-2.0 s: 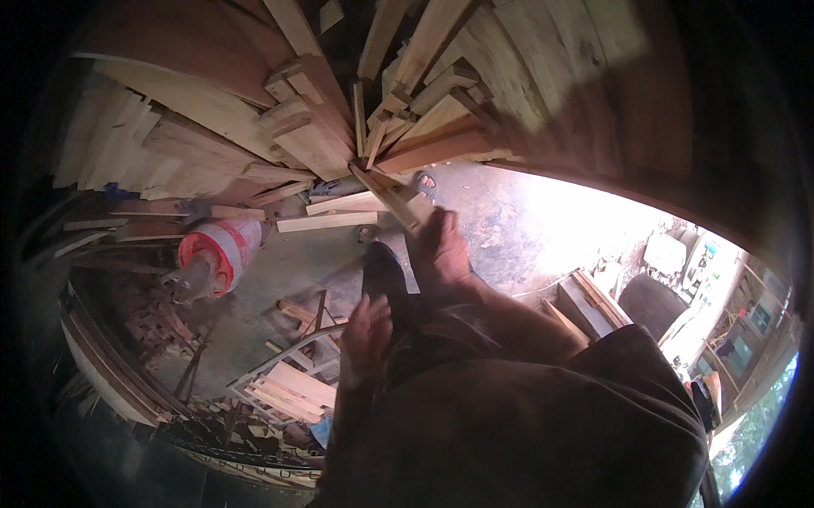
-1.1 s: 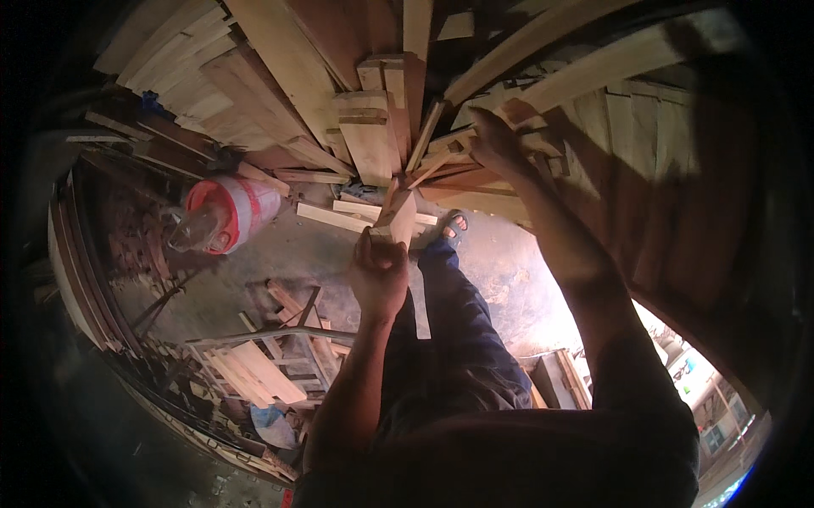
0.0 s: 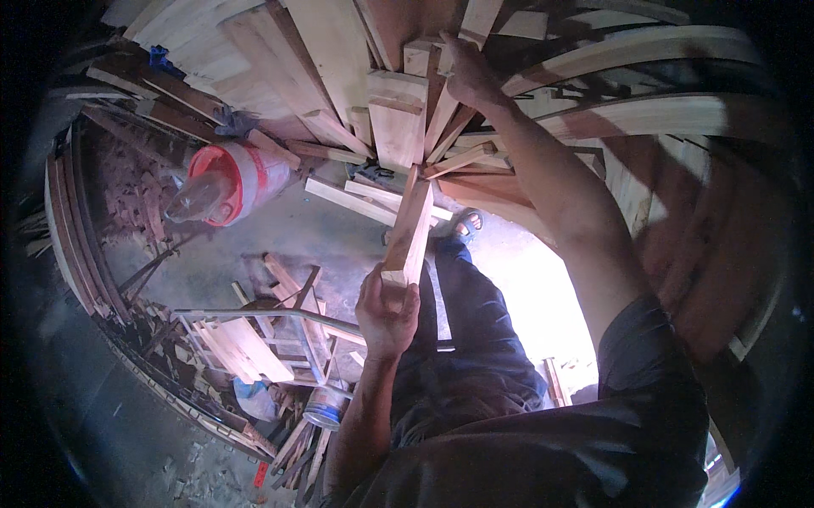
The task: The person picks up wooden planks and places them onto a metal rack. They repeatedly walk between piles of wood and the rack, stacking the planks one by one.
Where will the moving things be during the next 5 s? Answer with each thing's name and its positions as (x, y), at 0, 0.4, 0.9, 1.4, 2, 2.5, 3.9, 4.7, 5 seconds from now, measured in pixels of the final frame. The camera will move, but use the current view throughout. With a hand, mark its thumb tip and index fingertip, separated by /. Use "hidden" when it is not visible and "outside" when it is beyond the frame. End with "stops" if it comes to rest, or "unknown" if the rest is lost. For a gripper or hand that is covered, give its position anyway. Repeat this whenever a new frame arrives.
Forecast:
long narrow pale plank: (410, 231) (404, 227) (401, 229) (420, 223) (483, 238) (421, 272) (325, 333) (138, 342) (138, 358)
thin brown wooden slat: (436, 95) (441, 104) (508, 160) hidden hidden hidden hidden hidden hidden
left hand: (415, 288)/(387, 264) (411, 286)/(381, 263) (398, 284)/(373, 262) (476, 238)/(445, 219) (511, 244)/(517, 231) (451, 263)/(455, 257) (358, 381)/(350, 361) (223, 396)/(215, 388) (209, 397)/(204, 395)
right hand: (459, 71)/(449, 39) (470, 107)/(446, 71) (506, 157)/(509, 128) (608, 132)/(605, 83) (651, 341)/(660, 321) (492, 366)/(494, 330) (387, 188)/(390, 159) (137, 356)/(136, 349) (111, 343)/(124, 350)

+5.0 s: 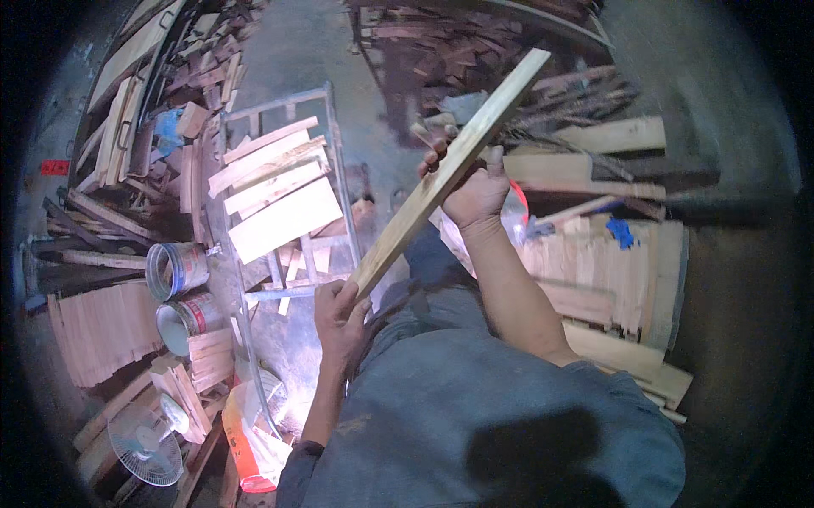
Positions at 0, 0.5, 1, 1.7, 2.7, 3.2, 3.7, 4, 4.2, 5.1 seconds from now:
long narrow pale plank: (445, 175) (400, 24) outside outside outside outside outside outside stops
left hand: (368, 304)/(356, 286) (301, 99)/(287, 80) (284, 28)/(274, 18) outside outside outside outside outside outside outside
right hand: (507, 148)/(457, 132) outside outside outside outside outside outside outside outside outside

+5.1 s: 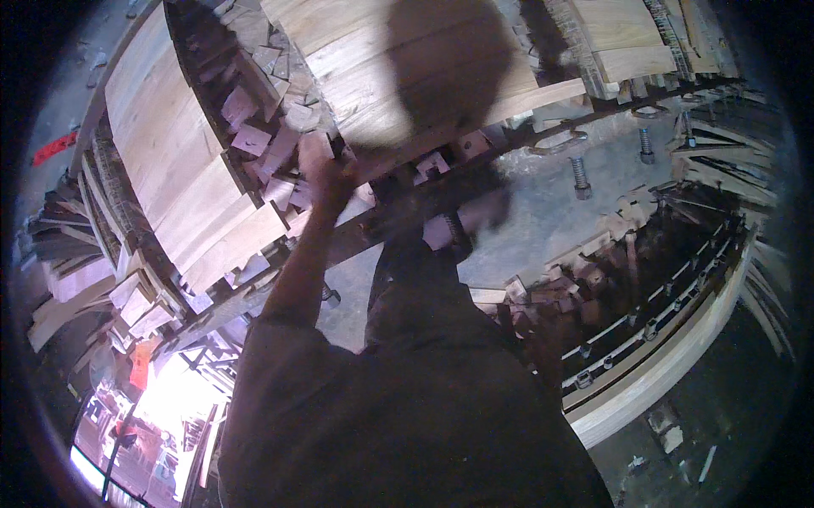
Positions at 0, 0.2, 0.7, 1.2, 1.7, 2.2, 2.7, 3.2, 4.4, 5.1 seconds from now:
long narrow pale plank: (471, 124) (469, 123) (492, 105) (521, 99) (534, 90) (529, 95) (525, 99) (549, 109) stops
left hand: (369, 155)/(360, 137) (360, 194)/(355, 184) (366, 161)/(360, 157) (442, 151)/(458, 110) (437, 165)/(459, 123) (437, 157)/(459, 124) (445, 158)/(459, 123) (428, 152)/(441, 132) (502, 35)/(514, 40) (521, 51)/(498, 52)
right hand: (525, 332)/(529, 316) (523, 331)/(525, 316) (504, 335)/(509, 323) (499, 342)/(504, 332) (492, 356)/(494, 349) (485, 362)/(487, 356) (496, 350)/(499, 343) (523, 324)/(526, 318) (655, 263)/(654, 260) (699, 210)/(697, 206)

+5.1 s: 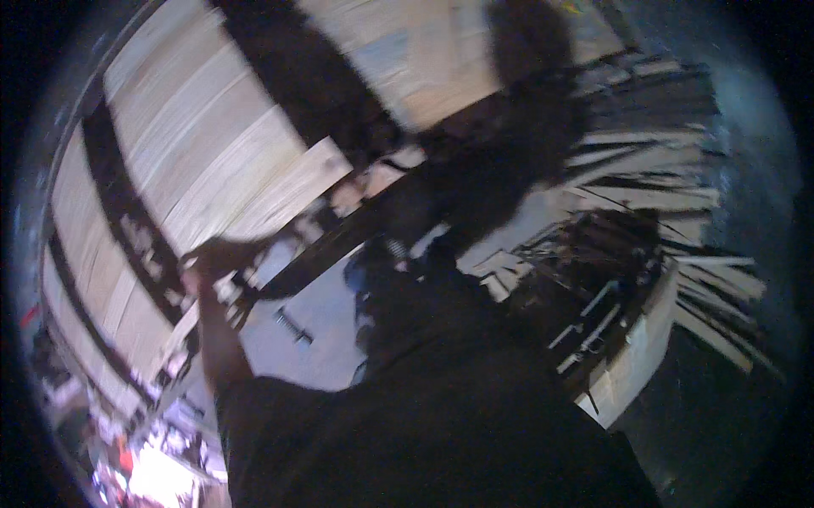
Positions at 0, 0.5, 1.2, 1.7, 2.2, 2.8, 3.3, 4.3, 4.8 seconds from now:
small stack of short planks: (432, 27) (430, 26) (409, 29) (420, 31) (406, 31) (445, 17) stops
left hand: (201, 248)/(188, 257) (382, 120)/(377, 110) (381, 125)/(362, 125) (392, 123)/(377, 127) (390, 126)/(370, 129) (442, 158)/(428, 148) (456, 159)/(437, 144) (466, 356)/(455, 362) (434, 385)/(425, 388)
right hand: (499, 336)/(500, 328) (558, 277)/(557, 270) (582, 171)/(574, 168) (564, 154)/(561, 153) (562, 159)/(558, 153) (563, 184)/(560, 177) (565, 183)/(561, 174) (432, 295)/(413, 292) (373, 339)/(360, 341)

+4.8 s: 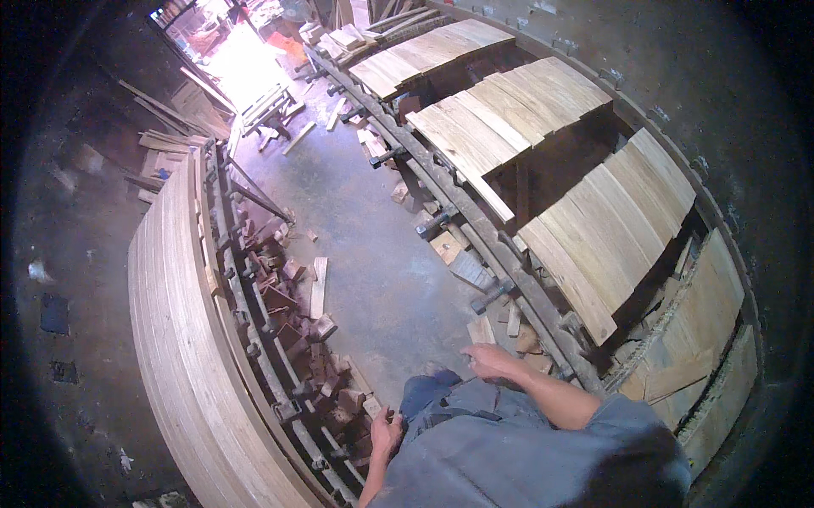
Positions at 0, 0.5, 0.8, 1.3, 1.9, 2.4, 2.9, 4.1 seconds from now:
left hand: (401, 418)/(389, 408) (343, 326)/(338, 318) (276, 224)/(272, 220) (260, 188)/(259, 188) (248, 110)/(249, 110) (265, 71)/(267, 72) (305, 41)/(310, 44) (329, 54)/(331, 57)
right hand: (473, 365)/(464, 353) (378, 295)/(371, 288) (331, 216)/(330, 212) (294, 140)/(295, 139) (305, 78)/(314, 74) (348, 66)/(355, 68) (348, 70)/(356, 73) (360, 38)/(370, 43)

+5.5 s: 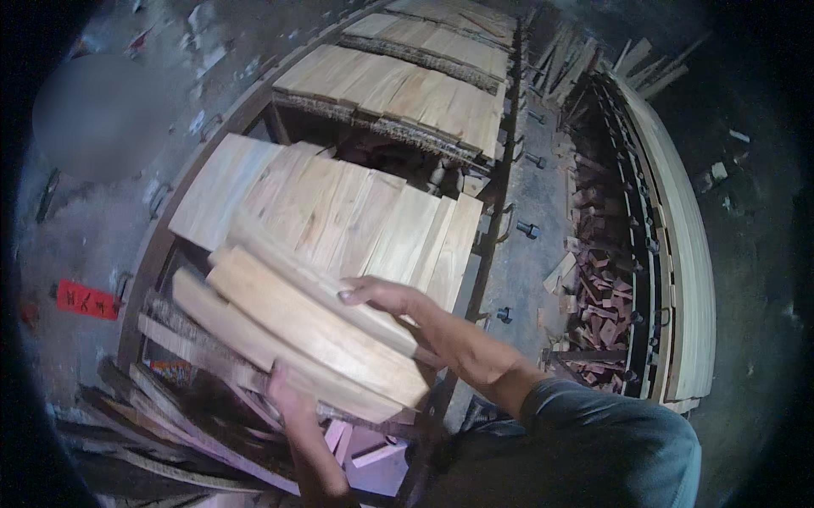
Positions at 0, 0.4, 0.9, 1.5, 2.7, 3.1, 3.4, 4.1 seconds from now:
bundle of wide pale planks: (312, 324) (388, 255) (373, 287) stops
tape-wrapped pale beam: (203, 356) (217, 367) (234, 380) (250, 378) (226, 406) stops
dark wooden beam: hidden hidden (128, 433) (128, 433) (128, 433) (127, 433) (136, 468) (155, 447)
left hand: (277, 361)/(285, 342) (385, 283)/(372, 281) (278, 457)/(254, 469) (283, 469)/(260, 468) (284, 470)/(263, 468) (291, 469)/(266, 467) stops
right hand: (342, 302)/(332, 293) (425, 231)/(422, 231) (335, 409)/(310, 375) (331, 406)/(323, 381) (121, 372)/(114, 346) (81, 385)/(81, 378) (90, 436)/(86, 425) (114, 363)/(116, 350)

